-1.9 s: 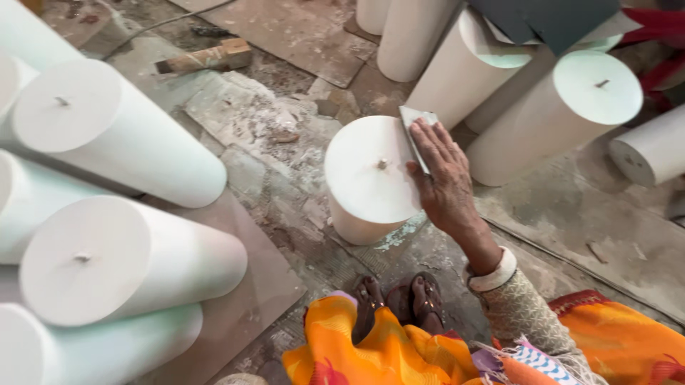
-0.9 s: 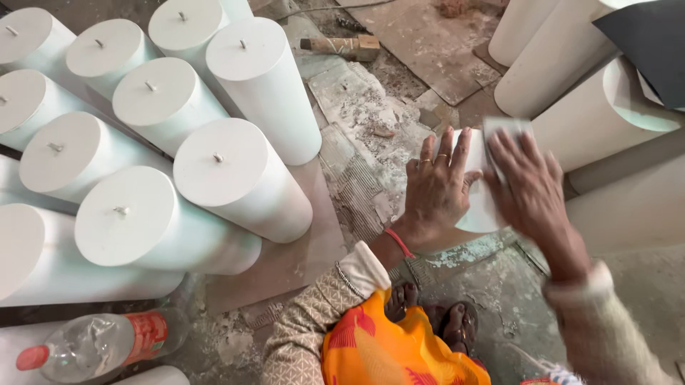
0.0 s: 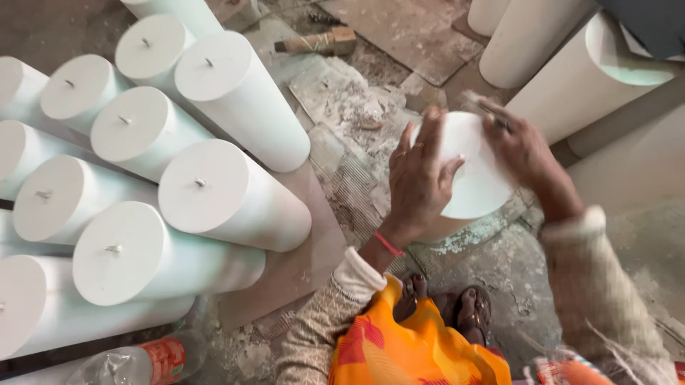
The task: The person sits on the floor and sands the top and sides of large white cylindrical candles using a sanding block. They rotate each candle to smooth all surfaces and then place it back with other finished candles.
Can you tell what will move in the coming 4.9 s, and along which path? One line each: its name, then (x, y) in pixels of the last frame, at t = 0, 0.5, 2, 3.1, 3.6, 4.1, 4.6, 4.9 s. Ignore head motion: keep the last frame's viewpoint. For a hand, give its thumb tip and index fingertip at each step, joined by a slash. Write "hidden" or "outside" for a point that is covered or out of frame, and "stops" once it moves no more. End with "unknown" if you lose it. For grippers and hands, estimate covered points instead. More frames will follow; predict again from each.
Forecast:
large white cylindrical candle: (460, 176) (464, 175) (380, 159) (382, 153) (378, 138) (375, 136) (373, 128) (375, 135)
grey folded sanding pad: (487, 110) (537, 170) (405, 153) (398, 129) (388, 100) (389, 106) (384, 104) (382, 93)
left hand: (464, 164)/(438, 121) (468, 129)/(461, 109) (347, 123)/(324, 106) (352, 124)/(336, 104) (350, 107)/(338, 91) (348, 102)/(342, 86) (343, 94)/(340, 77) (343, 96)/(343, 73)
right hand: (488, 132)/(480, 113) (527, 159)/(532, 133) (416, 152)/(414, 132) (388, 168)/(396, 136) (394, 133)/(393, 106) (390, 133)/(393, 106) (386, 133)/(390, 104) (397, 105)/(389, 114)

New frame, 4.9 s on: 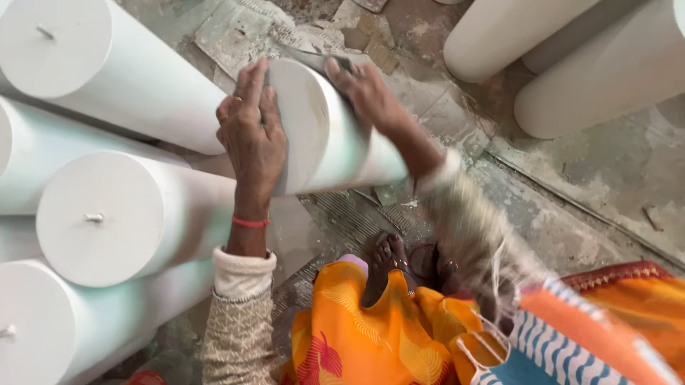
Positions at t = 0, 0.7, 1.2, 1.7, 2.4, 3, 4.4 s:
large white cylindrical candle: (326, 130) (338, 134) (328, 150) (327, 157) (332, 189) (337, 200) (374, 196)
grey folded sanding pad: (321, 66) (358, 126) (311, 130) (324, 156) (402, 133) (403, 129) (423, 146)
left hand: (271, 87)/(262, 54) (268, 99)/(259, 68) (240, 125)/(230, 98) (243, 135)/(228, 109) (261, 179)/(251, 148) (264, 203)/(256, 171) (325, 176)/(327, 141)
right hand: (343, 80)/(335, 90) (358, 165)/(361, 122) (346, 182)/(343, 144) (356, 199)/(365, 159) (401, 151)/(388, 132) (397, 142)/(383, 145) (424, 145)/(413, 131)

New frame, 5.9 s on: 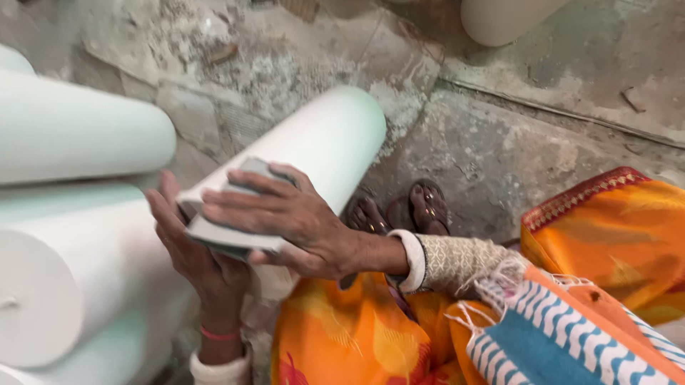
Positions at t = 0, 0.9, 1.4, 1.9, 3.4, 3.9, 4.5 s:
large white cylindrical candle: (298, 166) (285, 180) (288, 180) (281, 194) (314, 186) (321, 177) (328, 163)
grey folded sanding pad: (241, 212) (325, 106) (326, 111) (333, 103) (250, 130) (268, 115) (282, 135)
left hand: (213, 238)/(153, 205) (208, 187)/(176, 159) (217, 179)/(184, 153) (204, 198)/(174, 175) (247, 193)/(175, 165) (253, 173)/(197, 137) (243, 164)/(212, 136)
right hand: (276, 222)/(244, 189) (334, 119)/(311, 101) (331, 128)/(306, 105) (330, 117)/(310, 100) (306, 128)/(276, 124) (317, 109)/(283, 104) (340, 126)/(306, 104)

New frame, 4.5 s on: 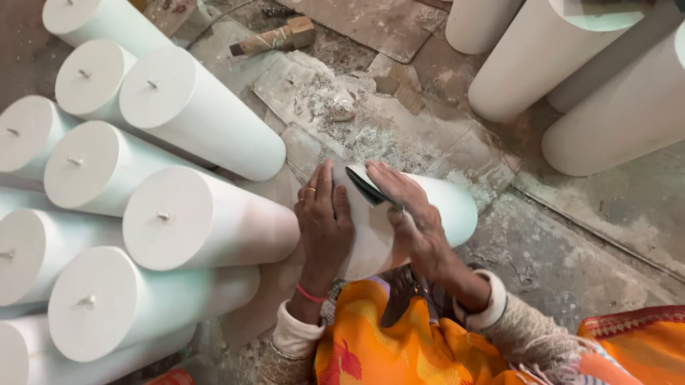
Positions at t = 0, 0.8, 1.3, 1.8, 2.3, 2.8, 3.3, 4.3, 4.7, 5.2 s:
large white cylindrical candle: (394, 219) (383, 218) (388, 212) (390, 207) (402, 192) (407, 193) (395, 204) (384, 212) (386, 194) (393, 185)
grey folded sanding pad: (368, 186) (446, 179) (418, 172) (477, 163) (415, 167) (408, 157) (402, 156) (441, 145) (421, 152) (416, 161)
left hand: (331, 197)/(318, 171) (326, 191)/(316, 166) (321, 196)/(308, 173) (337, 192)/(327, 163) (375, 187)/(341, 140) (373, 182)/(336, 139) (362, 188)/(323, 147) (355, 193)/(309, 152) (354, 185)/(300, 145) (354, 177)/(302, 141)
right hand: (415, 193)/(393, 171) (445, 177)/(430, 173) (430, 175)/(416, 172) (478, 152)/(467, 146) (442, 164)/(418, 152) (442, 157)/(420, 144) (424, 155)/(404, 153) (438, 148)/(429, 158) (440, 152)/(423, 165) (443, 164)/(422, 144)

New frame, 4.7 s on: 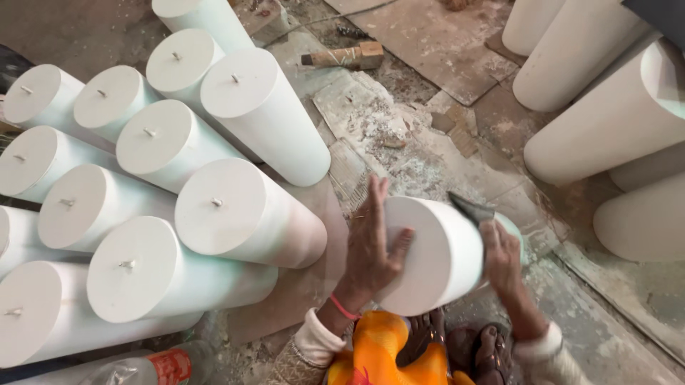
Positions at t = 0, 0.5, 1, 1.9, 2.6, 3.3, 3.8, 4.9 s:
large white cylindrical candle: (439, 253) (448, 246) (454, 254) (425, 262) (419, 258) (416, 240) (415, 236) (448, 268)
grey folded sanding pad: (472, 212) (468, 222) (475, 219) (486, 213) (479, 208) (385, 236) (435, 224) (488, 221)
left hand: (408, 236)/(364, 186) (408, 228)/(367, 182) (418, 230)/(383, 183) (380, 235)/(356, 196) (372, 220)/(361, 190) (336, 217)/(329, 194) (342, 212)/(335, 189) (407, 231)/(402, 183)
right hand: (494, 217)/(470, 223) (497, 233)/(477, 206) (500, 229)/(480, 221) (492, 218)/(479, 216) (482, 215)/(472, 206) (420, 269)/(407, 241) (446, 250)/(449, 220) (474, 209)/(453, 210)

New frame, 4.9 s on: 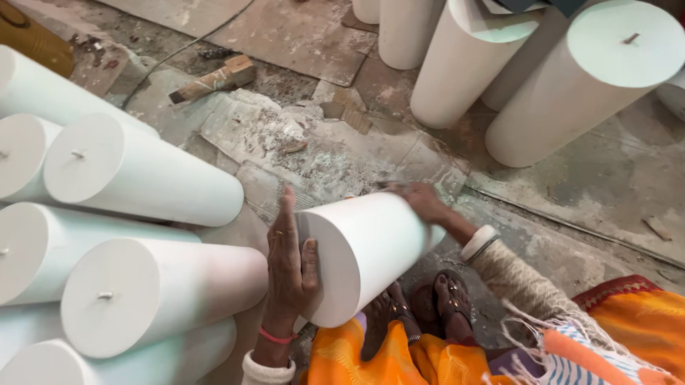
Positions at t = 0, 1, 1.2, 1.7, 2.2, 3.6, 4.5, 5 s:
large white cylindrical candle: (362, 251) (354, 272) (352, 273) (373, 279) (348, 252) (345, 255) (353, 253) (349, 242)
grey folded sanding pad: (394, 188) (398, 200) (402, 201) (412, 204) (409, 198) (439, 195) (385, 177) (404, 172)
left hand: (314, 234)/(288, 193) (291, 252)/(272, 218) (295, 252)/(265, 217) (312, 253)/(298, 221) (294, 228)/(281, 208) (270, 235)/(261, 213) (304, 258)/(288, 226) (291, 260)/(277, 231)
right hand: (377, 183)/(363, 190) (385, 200)/(376, 210) (361, 219)/(352, 213) (389, 201)/(385, 215) (406, 195)/(398, 189) (439, 189)/(429, 174) (390, 183)/(377, 179) (398, 173)/(393, 164)

